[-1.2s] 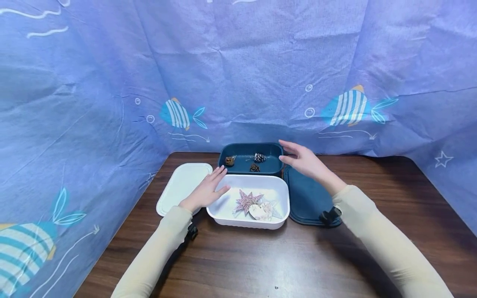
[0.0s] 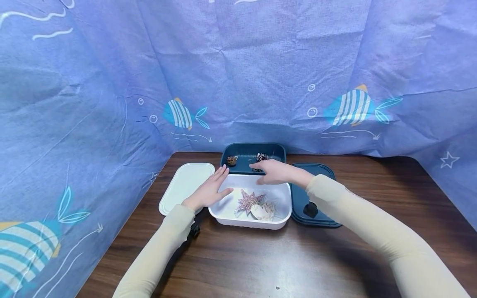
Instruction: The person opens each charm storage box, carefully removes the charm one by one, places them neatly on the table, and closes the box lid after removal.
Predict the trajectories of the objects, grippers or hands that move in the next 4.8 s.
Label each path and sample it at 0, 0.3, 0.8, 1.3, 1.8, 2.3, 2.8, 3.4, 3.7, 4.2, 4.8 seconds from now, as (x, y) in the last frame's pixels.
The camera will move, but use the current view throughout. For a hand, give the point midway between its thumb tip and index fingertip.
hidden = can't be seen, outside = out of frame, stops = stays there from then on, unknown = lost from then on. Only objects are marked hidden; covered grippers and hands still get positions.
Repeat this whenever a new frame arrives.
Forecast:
pink glitter star ornament: (250, 201) (250, 201) (250, 201) (250, 201) (248, 201) (249, 204) (247, 204) (246, 204) (245, 203) (246, 195) (255, 173)
right hand: (252, 175) (252, 183) (258, 199) (261, 207) (263, 206) (263, 205) (260, 201) (256, 198) (252, 195) (254, 190) (262, 168)

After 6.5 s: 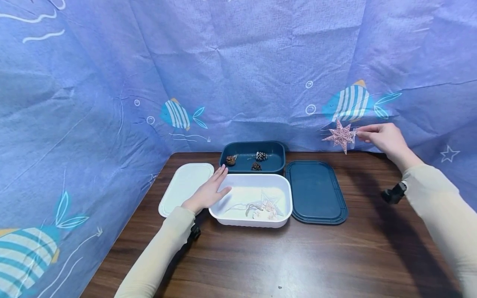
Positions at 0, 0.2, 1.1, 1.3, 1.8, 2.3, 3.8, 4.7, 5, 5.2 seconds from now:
pink glitter star ornament: (341, 136) (344, 142) (350, 162) stops
right hand: (358, 130) (362, 136) (370, 160) (369, 162) (366, 161) (366, 163) (364, 150) (296, 135) (272, 141) (260, 153)

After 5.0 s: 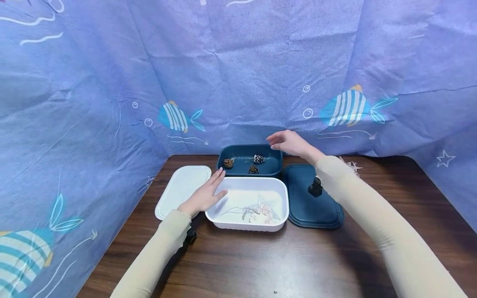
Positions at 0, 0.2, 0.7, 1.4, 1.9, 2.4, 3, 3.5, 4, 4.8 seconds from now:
cream heart ornament: (261, 214) (261, 214) (261, 214) (261, 214) (262, 217) (263, 216) (263, 214) (269, 192) (291, 171) (337, 150)
right hand: (269, 144) (257, 156) (251, 186) (259, 210) (262, 213) (263, 211) (263, 207) (271, 184) (294, 161) (344, 140)

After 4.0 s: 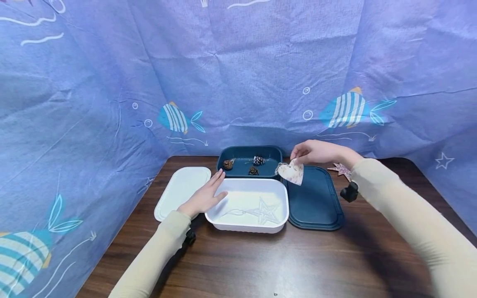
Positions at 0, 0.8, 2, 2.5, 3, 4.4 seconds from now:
cream heart ornament: (291, 172) (337, 152) hidden hidden hidden (374, 172)
right hand: (294, 163) (344, 141) unknown

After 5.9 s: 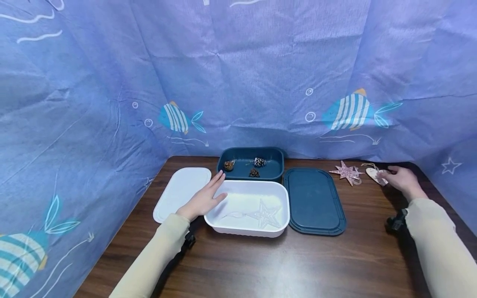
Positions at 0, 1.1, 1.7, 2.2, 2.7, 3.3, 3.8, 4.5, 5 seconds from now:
right hand: (389, 171) (326, 149) (286, 156) (268, 178) (261, 196) (265, 207) (267, 210) stops

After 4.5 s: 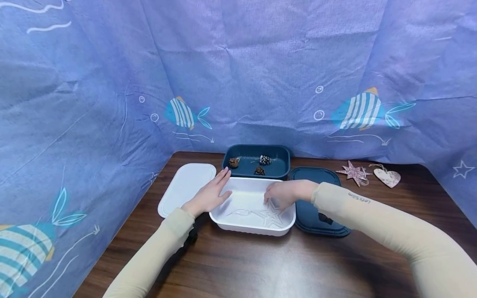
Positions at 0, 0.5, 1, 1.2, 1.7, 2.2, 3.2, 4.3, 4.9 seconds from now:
white star ornament: (271, 214) (272, 214) (270, 214) (267, 212) (265, 210) (266, 210) (312, 152) (422, 144) (433, 157)
left hand: (231, 182) (232, 182) (228, 182) (222, 180) (220, 180) (222, 187) (225, 195) (226, 196) unknown
right hand: (273, 209) (276, 208) (275, 207) (272, 207) (272, 203) (274, 201) (329, 153) (446, 152) (456, 166)

